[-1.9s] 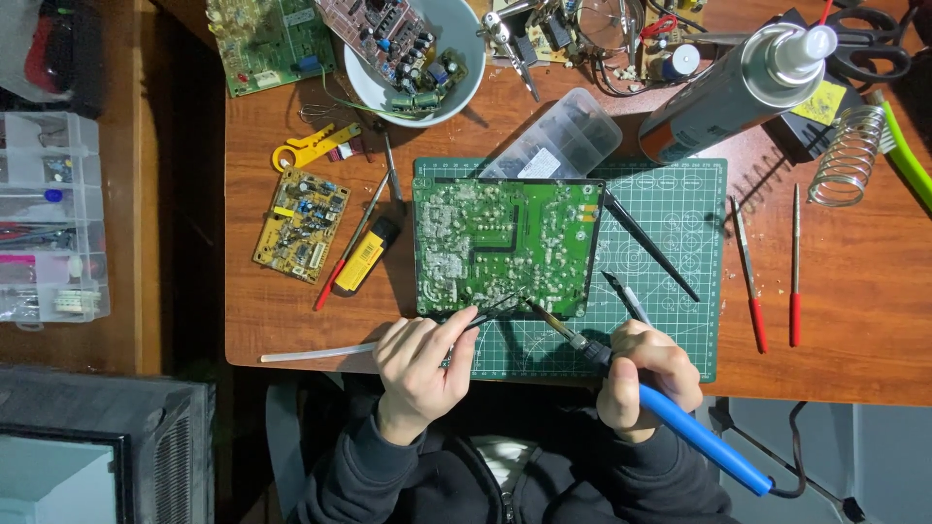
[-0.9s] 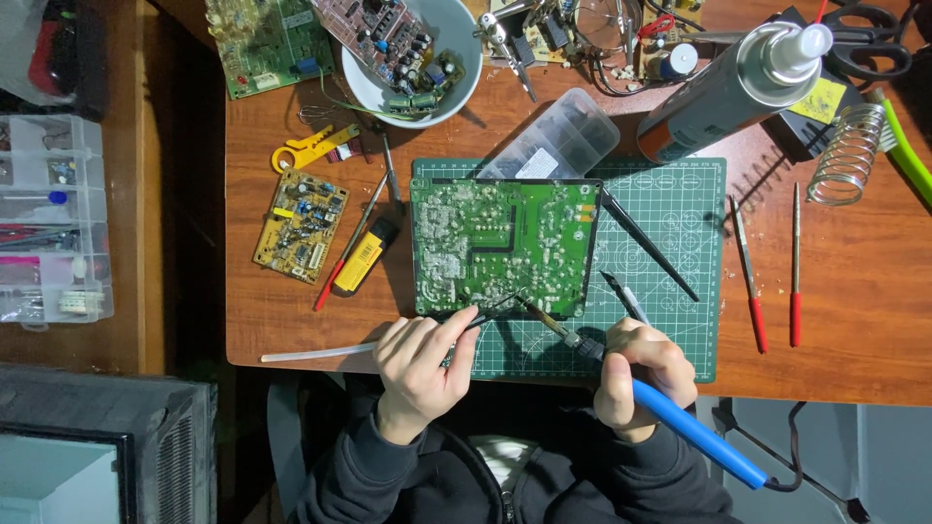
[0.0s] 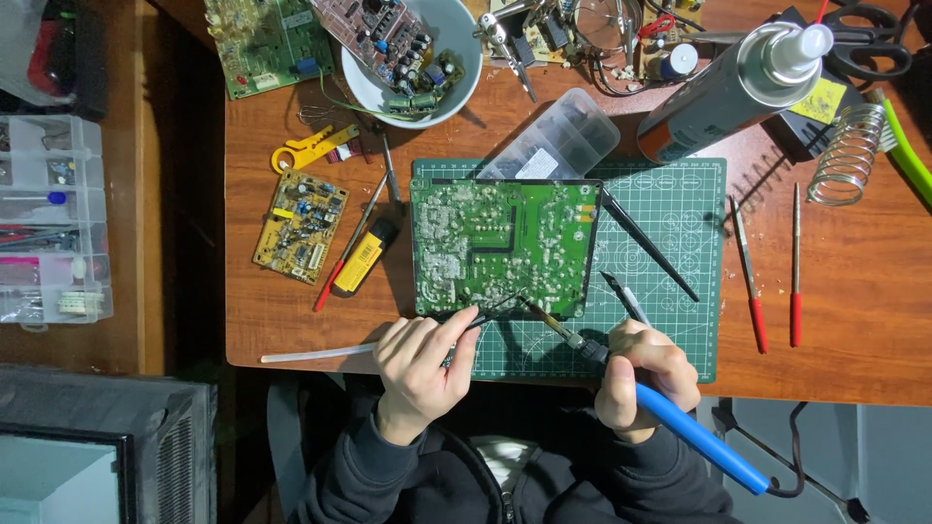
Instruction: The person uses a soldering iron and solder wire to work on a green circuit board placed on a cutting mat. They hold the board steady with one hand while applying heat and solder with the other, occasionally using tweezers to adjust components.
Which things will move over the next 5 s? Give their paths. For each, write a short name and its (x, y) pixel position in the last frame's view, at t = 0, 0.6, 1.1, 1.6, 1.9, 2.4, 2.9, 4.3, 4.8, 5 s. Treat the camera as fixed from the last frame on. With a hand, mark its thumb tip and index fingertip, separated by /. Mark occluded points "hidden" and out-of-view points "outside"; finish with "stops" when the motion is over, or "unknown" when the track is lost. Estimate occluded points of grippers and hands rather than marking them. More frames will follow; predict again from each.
right hand: (620, 357)/(622, 366) (619, 356)/(622, 364) (619, 353)/(622, 363) (614, 352)/(619, 361) (611, 350)/(615, 355) (611, 349)/(616, 355) (610, 348)/(614, 355) stops

